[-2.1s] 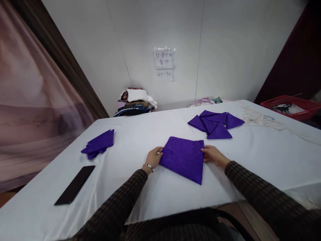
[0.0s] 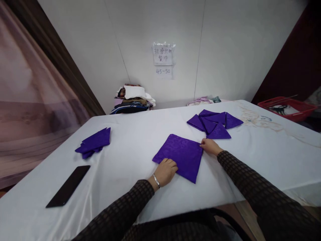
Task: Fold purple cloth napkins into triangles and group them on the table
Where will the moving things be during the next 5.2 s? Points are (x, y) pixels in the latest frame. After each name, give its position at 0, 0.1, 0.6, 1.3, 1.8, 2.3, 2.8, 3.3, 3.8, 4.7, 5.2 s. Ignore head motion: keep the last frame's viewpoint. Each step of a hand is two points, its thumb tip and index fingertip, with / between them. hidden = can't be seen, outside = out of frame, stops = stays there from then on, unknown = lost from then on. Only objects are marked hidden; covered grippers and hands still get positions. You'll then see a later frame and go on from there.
purple cloth napkin: (181, 155) (179, 154) (172, 150) (174, 151) (171, 152) (173, 152) (173, 150) (173, 150) (173, 151) (166, 158) (167, 160)
left hand: (177, 170)/(178, 172) (170, 165)/(172, 167) (171, 161)/(172, 153) (164, 147)/(158, 141) (164, 147)/(158, 141) (164, 147)/(158, 141) (178, 169)/(173, 156) (178, 168)/(173, 155) (168, 171)/(169, 172) (160, 162)/(154, 154) (161, 163)/(154, 154)
right hand: (201, 145)/(202, 146) (201, 148)/(202, 149) (182, 160)/(179, 153) unknown

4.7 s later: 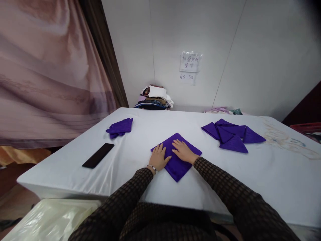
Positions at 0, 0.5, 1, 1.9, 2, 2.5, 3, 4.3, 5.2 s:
left hand: (170, 156)/(166, 148) (171, 158)/(165, 148) (171, 157)/(165, 148) (165, 169)/(170, 168) (158, 166)/(163, 165) (166, 162)/(164, 153) (167, 163)/(164, 153) (165, 143)/(165, 138) (166, 145)/(165, 137)
right hand: (173, 150)/(171, 144) (170, 141)/(171, 135) (186, 140)/(188, 140) (198, 158)/(200, 163) (197, 166)/(200, 171) (166, 153)/(164, 145) (156, 147)/(158, 141) (185, 141)/(189, 136) (182, 148)/(184, 141)

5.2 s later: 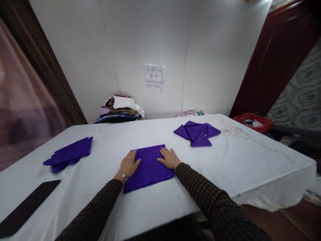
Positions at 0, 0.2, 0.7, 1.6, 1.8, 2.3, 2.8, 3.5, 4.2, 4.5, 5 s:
purple cloth napkin: (149, 165) (149, 165) (148, 161) (148, 162) (148, 162) (148, 163) (147, 162) (147, 159) (151, 162) stops
left hand: (140, 159)/(138, 151) (155, 183)/(155, 172) (141, 176)/(144, 176) (140, 178)/(143, 176) (139, 178)/(142, 176) (141, 183)/(146, 173) (142, 175)/(145, 178) (145, 169)/(142, 180) (147, 172)/(144, 178) (148, 173)/(146, 175) (136, 176)/(137, 171)
right hand: (157, 158)/(159, 150) (158, 158)/(159, 150) (157, 161)/(162, 153) (167, 179)/(153, 167) (165, 177)/(153, 166) (166, 175)/(155, 168) (164, 179)/(154, 166) (159, 165)/(158, 167) (159, 165)/(164, 167) (159, 167)/(164, 169) (154, 154)/(160, 156)

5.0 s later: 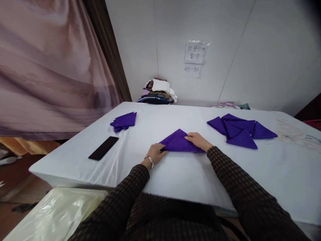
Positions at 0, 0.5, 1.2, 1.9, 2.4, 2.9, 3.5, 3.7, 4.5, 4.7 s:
left hand: (166, 151)/(167, 147) (162, 145)/(160, 139) (162, 146)/(160, 140) (159, 145)/(160, 142) (158, 145)/(159, 142) (155, 147)/(156, 144) (178, 145)/(176, 138) stops
right hand: (185, 137)/(190, 141) (183, 133)/(184, 135) (182, 132)/(183, 134) (181, 132)/(183, 133) (181, 132)/(184, 132) (181, 133)/(184, 134) (181, 132)/(184, 132) (179, 131)/(182, 128) (199, 148)/(201, 139) (197, 148)/(200, 137)

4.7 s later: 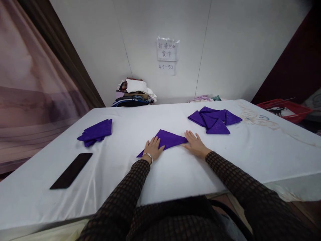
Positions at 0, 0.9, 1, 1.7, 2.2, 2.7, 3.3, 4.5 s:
right hand: (182, 145)/(183, 134) (159, 143)/(161, 136) stops

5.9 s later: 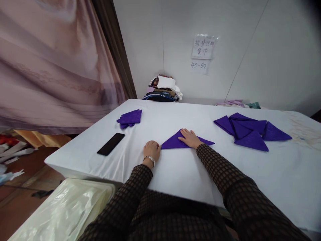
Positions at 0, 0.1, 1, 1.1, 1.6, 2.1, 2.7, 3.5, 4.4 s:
left hand: (160, 146)/(159, 147) (156, 146)/(157, 146) (184, 147)/(177, 137) (184, 147)/(177, 137) (184, 147)/(177, 137) (184, 147)/(178, 137) (193, 143)/(189, 135) (181, 142)/(180, 135) (163, 136)/(163, 132)
right hand: (179, 137)/(179, 131) (178, 138)/(179, 131) (189, 136)/(190, 129) (198, 134)/(199, 129) (193, 147)/(193, 138) (183, 147)/(184, 137) stops

